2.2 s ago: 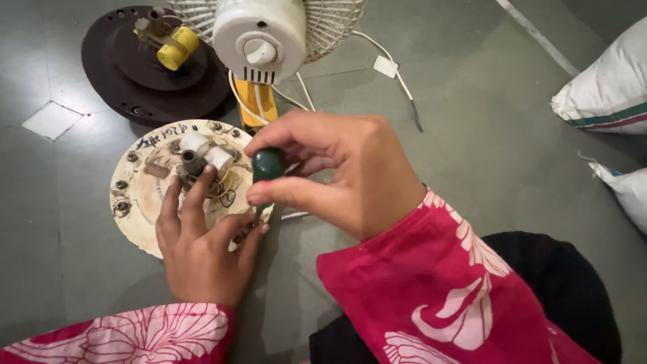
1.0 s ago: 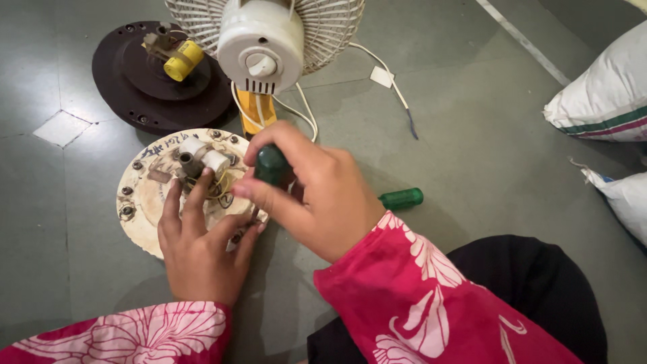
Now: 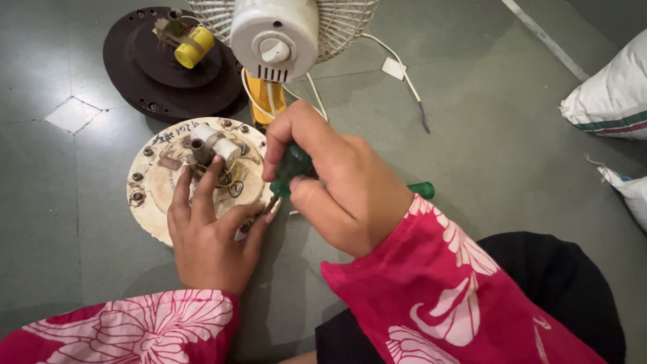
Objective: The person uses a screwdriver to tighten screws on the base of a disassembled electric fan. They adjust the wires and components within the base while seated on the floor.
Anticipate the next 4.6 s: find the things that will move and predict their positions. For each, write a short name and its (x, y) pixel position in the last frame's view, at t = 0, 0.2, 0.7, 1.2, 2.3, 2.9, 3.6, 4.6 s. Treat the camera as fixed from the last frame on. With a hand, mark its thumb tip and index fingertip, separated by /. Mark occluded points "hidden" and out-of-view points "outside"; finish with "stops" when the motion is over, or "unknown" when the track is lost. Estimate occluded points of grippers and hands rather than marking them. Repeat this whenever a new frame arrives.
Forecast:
green-handled screwdriver: (284, 182) (285, 182) (287, 186) (277, 174) (270, 177) (286, 183) (249, 220) (262, 187)
left hand: (268, 219)/(261, 210) (268, 219)/(259, 210) (267, 221)/(262, 210) (268, 221)/(261, 211) (267, 219)/(256, 212) (265, 219)/(254, 214) (252, 227)/(249, 194) (266, 220)/(251, 209)
right hand: (305, 183)/(277, 152) (310, 184)/(282, 165) (312, 187)/(279, 180) (254, 168)/(264, 147) (252, 185)/(267, 157) (300, 191)/(282, 175) (250, 243)/(233, 209) (259, 209)/(248, 176)

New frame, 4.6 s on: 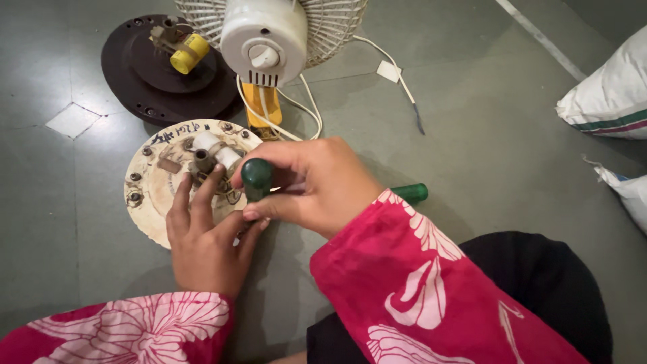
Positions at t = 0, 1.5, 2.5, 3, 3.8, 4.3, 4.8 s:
green-handled screwdriver: (255, 190) (258, 190) (285, 179) (251, 188) (276, 175) (297, 164) (296, 168)
right hand: (252, 212)/(241, 180) (253, 197)/(216, 162) (234, 174)/(262, 137) (270, 188)/(219, 152) (262, 165)/(269, 135) (293, 128)/(307, 123) (286, 135)/(308, 132)

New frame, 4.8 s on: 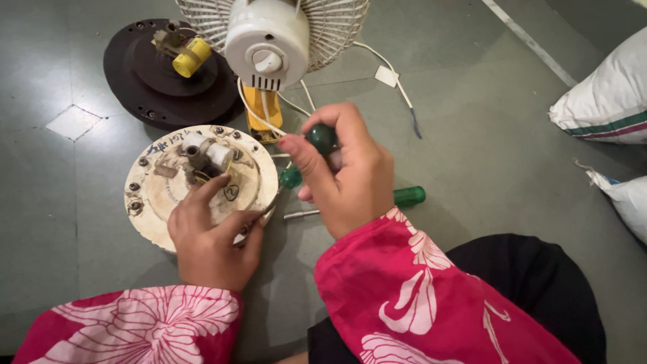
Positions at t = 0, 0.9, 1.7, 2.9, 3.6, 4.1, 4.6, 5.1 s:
green-handled screwdriver: (296, 170) (295, 169) (273, 178) (275, 184) (251, 187) (260, 194) (276, 206) (285, 180)
right hand: (286, 137)/(308, 134) (306, 131)/(306, 126) (251, 181)/(262, 162) (235, 180)/(273, 169) (263, 182)/(224, 147) (286, 186)/(235, 168) (289, 217)/(261, 196) (272, 192)/(285, 153)

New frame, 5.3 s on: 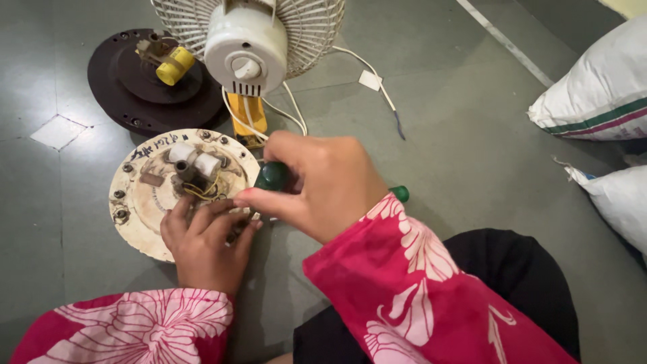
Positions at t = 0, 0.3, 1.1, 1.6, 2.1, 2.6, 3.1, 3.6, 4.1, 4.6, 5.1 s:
green-handled screwdriver: (265, 188) (265, 181) (270, 199) (288, 203) (292, 201) (295, 199) (292, 196) (292, 206) (285, 194) (273, 198) (273, 183)
left hand: (253, 224)/(242, 214) (246, 225)/(242, 213) (250, 217)/(247, 205) (257, 214)/(251, 206) (253, 214)/(250, 206) (252, 209)/(247, 201) (250, 208)/(245, 204) (250, 208)/(248, 206) (250, 213)/(248, 207) (251, 212)/(247, 206) (253, 207)/(249, 205)
right hand: (246, 196)/(275, 164) (253, 183)/(268, 157) (274, 211)/(266, 186) (310, 218)/(292, 199) (300, 212)/(300, 202) (295, 213)/(300, 199) (294, 208)/(283, 191) (302, 219)/(291, 201) (280, 211)/(271, 192) (282, 208)/(275, 188) (284, 195)/(280, 174)

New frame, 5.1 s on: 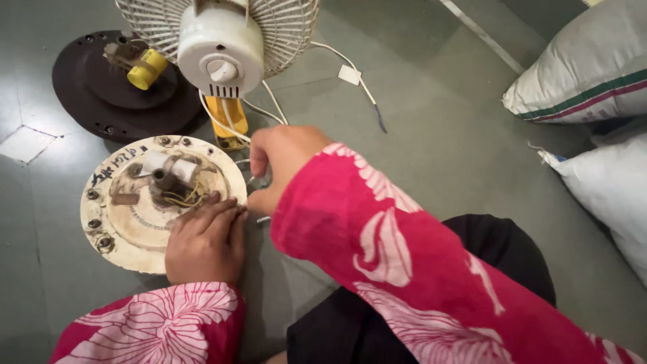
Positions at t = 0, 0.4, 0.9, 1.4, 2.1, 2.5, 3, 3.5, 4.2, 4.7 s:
green-handled screwdriver: (259, 185) (259, 198) (259, 192) (262, 183) (251, 167) (227, 173) (210, 180) (224, 168) (235, 168) (237, 175)
right hand: (272, 197)/(266, 175) (278, 206)/(263, 194) (269, 207)/(257, 182) (258, 194)/(269, 174) (251, 153)/(228, 125) (237, 175)/(197, 144) (215, 187)/(180, 145) (208, 177)/(220, 129) (241, 158)/(207, 120) (234, 182)/(223, 152)

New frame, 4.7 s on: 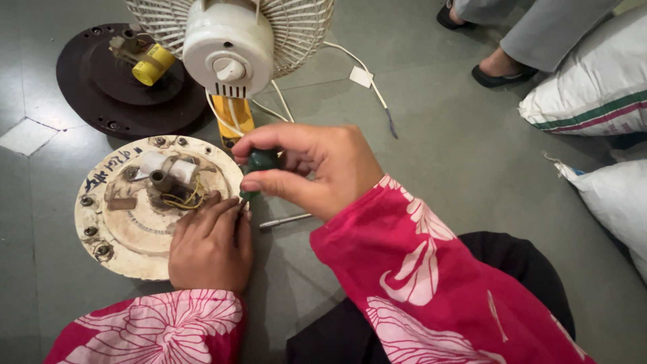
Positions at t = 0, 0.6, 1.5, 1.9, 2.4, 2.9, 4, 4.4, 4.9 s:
green-handled screwdriver: (256, 177) (263, 167) (267, 168) (266, 168) (268, 165) (259, 172) (258, 173) (252, 175) (253, 171)
right hand: (252, 184)/(243, 153) (254, 172)/(259, 126) (270, 156)/(259, 105) (259, 157)/(263, 107) (260, 154)/(265, 105) (251, 164)/(248, 119) (246, 166)/(247, 123) (250, 168)/(238, 134) (236, 177)/(243, 137)

